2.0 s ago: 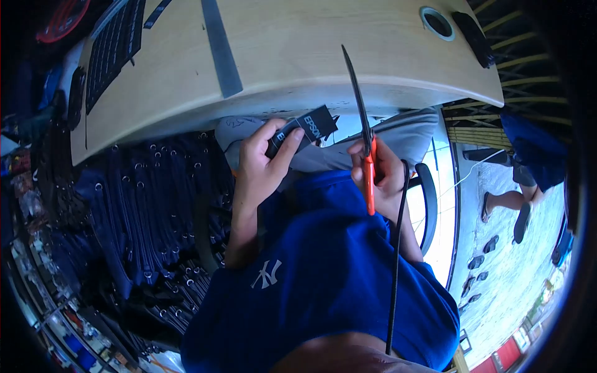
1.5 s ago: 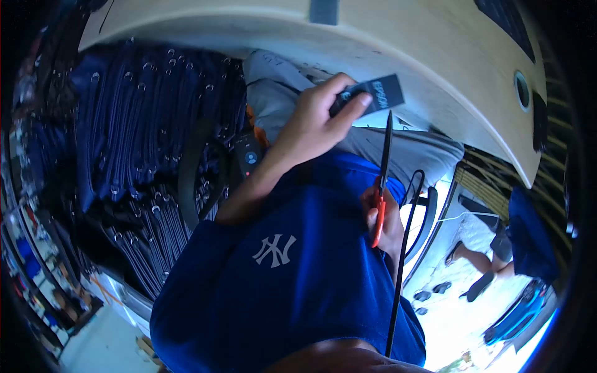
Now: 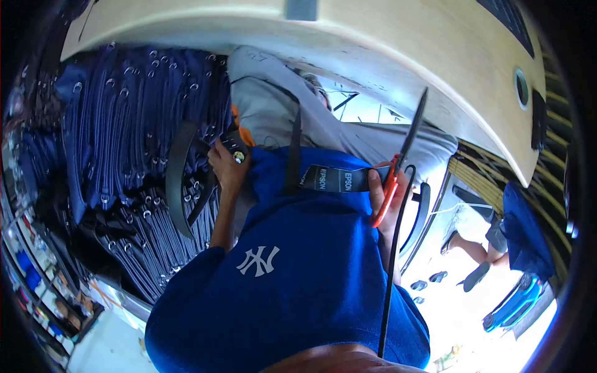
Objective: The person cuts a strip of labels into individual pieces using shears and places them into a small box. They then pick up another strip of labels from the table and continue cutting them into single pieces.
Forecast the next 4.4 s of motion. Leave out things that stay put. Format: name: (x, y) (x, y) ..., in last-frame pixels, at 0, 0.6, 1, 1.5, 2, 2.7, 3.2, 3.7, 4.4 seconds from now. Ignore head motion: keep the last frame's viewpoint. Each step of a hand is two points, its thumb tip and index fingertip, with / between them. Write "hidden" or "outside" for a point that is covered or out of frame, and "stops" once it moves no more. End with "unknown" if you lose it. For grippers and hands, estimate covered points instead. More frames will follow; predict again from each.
orange-handled shears: (397, 166) (394, 161) (400, 160) (395, 168) (418, 167) (420, 171) (413, 206) (399, 210) (400, 204)
black EPSON label strip: (340, 180) (341, 176) (348, 175) (351, 180) (379, 160) (384, 176) (381, 144) (389, 160) (389, 160)
left hand: (247, 153)/(215, 137) (247, 147)/(218, 133) (261, 137)/(235, 112) (358, 194)/(370, 169) (365, 183)/(389, 152) (382, 187)/(408, 160) (375, 157)/(403, 119) (374, 175)/(414, 142) (373, 180)/(410, 146)
right hand: (370, 173)/(375, 169) (372, 168)/(375, 166) (379, 167)/(380, 163) (374, 176)/(380, 176) (394, 182)/(399, 165) (396, 180)/(400, 161) (403, 242)/(394, 208) (408, 252)/(386, 225) (399, 239)/(388, 227)

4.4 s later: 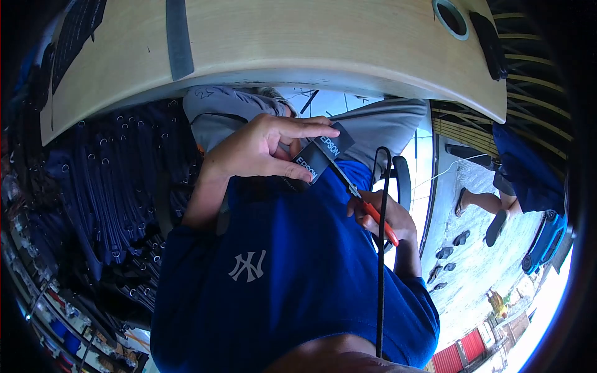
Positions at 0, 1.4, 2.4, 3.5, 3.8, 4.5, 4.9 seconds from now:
orange-handled shears: (354, 191) (350, 185) (357, 146) (360, 189) (356, 195) (343, 195) (344, 194)
black EPSON label strip: (315, 157) (259, 24) (314, 155) (271, 158) (269, 160) (285, 180) (286, 179)
left hand: (306, 181)/(334, 134) (276, 3)/outside (322, 164)/(306, 117) (260, 179)/(287, 118) (253, 177)/(292, 120) (277, 187)/(327, 144) (279, 187)/(329, 143)
right hand: (358, 227)/(353, 217) (346, 211)/(358, 212) (315, 175)/(324, 152) (355, 228)/(353, 204) (363, 247)/(351, 210) (351, 240)/(347, 220) (349, 238)/(348, 221)

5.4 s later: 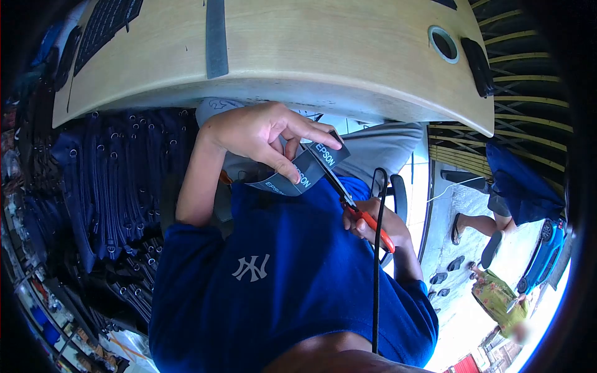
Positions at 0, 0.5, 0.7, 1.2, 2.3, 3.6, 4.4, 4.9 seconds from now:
orange-handled shears: (348, 200) (346, 199) (343, 198) (346, 194) (382, 126) (347, 198) stops
black EPSON label strip: (299, 174) (296, 172) (295, 171) (304, 60) (335, 133) (288, 165) stops
left hand: (295, 183)/(339, 147) (291, 180)/(333, 146) (288, 178)/(331, 144) (314, 59)/(356, 9) (335, 147)/(332, 90) (280, 180)/(326, 134) (287, 183)/(332, 138) (281, 183)/(327, 141)
right hand: (360, 229)/(353, 229) (354, 223)/(355, 229) (348, 221)/(355, 231) (344, 212)/(357, 225) (333, 143)/(344, 141) (356, 244)/(339, 218) (356, 240)/(338, 220) (350, 233)/(340, 221)

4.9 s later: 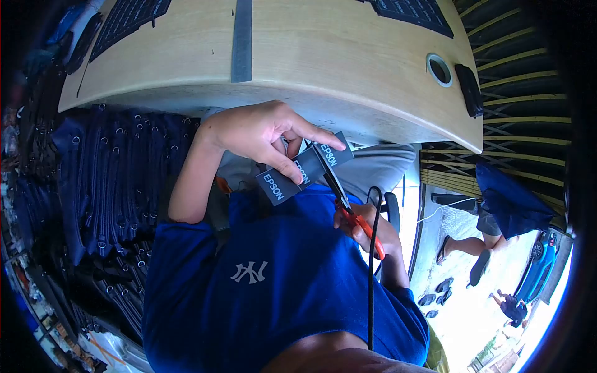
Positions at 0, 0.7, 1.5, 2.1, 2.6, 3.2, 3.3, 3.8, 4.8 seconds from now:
orange-handled shears: (345, 202) (344, 203) (345, 200) (359, 188) (366, 152) (372, 158) (370, 165) (340, 210) (338, 209)
black EPSON label strip: (304, 170) (302, 169) (288, 167) (308, 18) (332, 163) (317, 142) (312, 140) (306, 145) (314, 171)
left hand: (293, 183)/(337, 149) (293, 183)/(337, 147) (290, 171)/(333, 132) (313, 16)/outside (335, 167)/(354, 100) (304, 162)/(323, 124) (299, 162)/(320, 120) (283, 168)/(322, 124) (292, 191)/(335, 157)
right hand: (354, 233)/(340, 228) (348, 227)/(347, 230) (340, 221)/(349, 228) (351, 217)/(349, 217) (332, 171)/(338, 163) (366, 189)/(339, 181) (368, 202)/(340, 182) (347, 250)/(332, 226) (351, 246)/(336, 232)

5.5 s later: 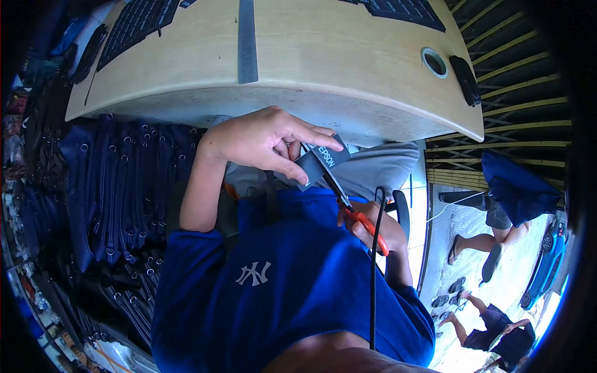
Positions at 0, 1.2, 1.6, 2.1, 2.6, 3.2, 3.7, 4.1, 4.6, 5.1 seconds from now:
orange-handled shears: (345, 201) (363, 192) (366, 184) (366, 181) (373, 179) (366, 174) (365, 172) (363, 171) (343, 168) (336, 172)
black EPSON label strip: (319, 162) outside outside (347, 3) (339, 3) (331, 1) outside hidden hidden hidden
left hand: (298, 183)/(338, 150) (350, 4)/outside (364, 7)/outside (347, 14)/outside (326, 17)/(354, 5) (329, 10)/(345, 2) outside outside outside outside
right hand: (351, 229)/(346, 226) (363, 207)/(359, 221) (369, 199)/(361, 214) (369, 194)/(364, 212) (375, 189)/(365, 209) (369, 184)/(359, 205) (368, 186)/(360, 205) (368, 186)/(357, 205) (347, 183)/(341, 203) (339, 189)/(337, 206)

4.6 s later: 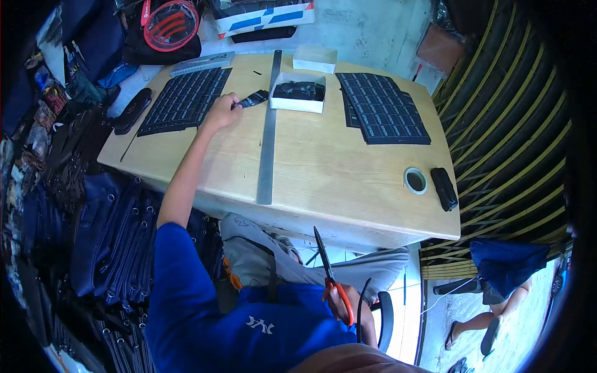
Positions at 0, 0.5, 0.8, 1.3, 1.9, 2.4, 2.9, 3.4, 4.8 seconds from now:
orange-handled shears: (329, 275) (323, 278) (326, 281) (328, 280) (360, 255) (379, 247) (354, 275) (341, 311) (332, 311)
black EPSON label strip: (250, 100) (250, 103) (255, 102) (255, 98) (315, 210) (327, 260) (298, 280) (288, 286) (301, 288)
left hand: (240, 107)/(237, 104) (246, 109)/(246, 96) (259, 106)/(254, 95) (253, 91)/(251, 93) (298, 204)/(306, 186) (318, 267)/(326, 240) (308, 270)/(325, 240) (299, 284)/(327, 255) (292, 299)/(325, 272)
right hand: (331, 287)/(326, 302) (324, 291)/(322, 304) (326, 295)/(324, 305) (328, 295)/(327, 306) (339, 280)/(331, 267) (338, 260)/(344, 256) (350, 300)/(333, 285) (340, 340)/(337, 321) (329, 329)/(328, 328)

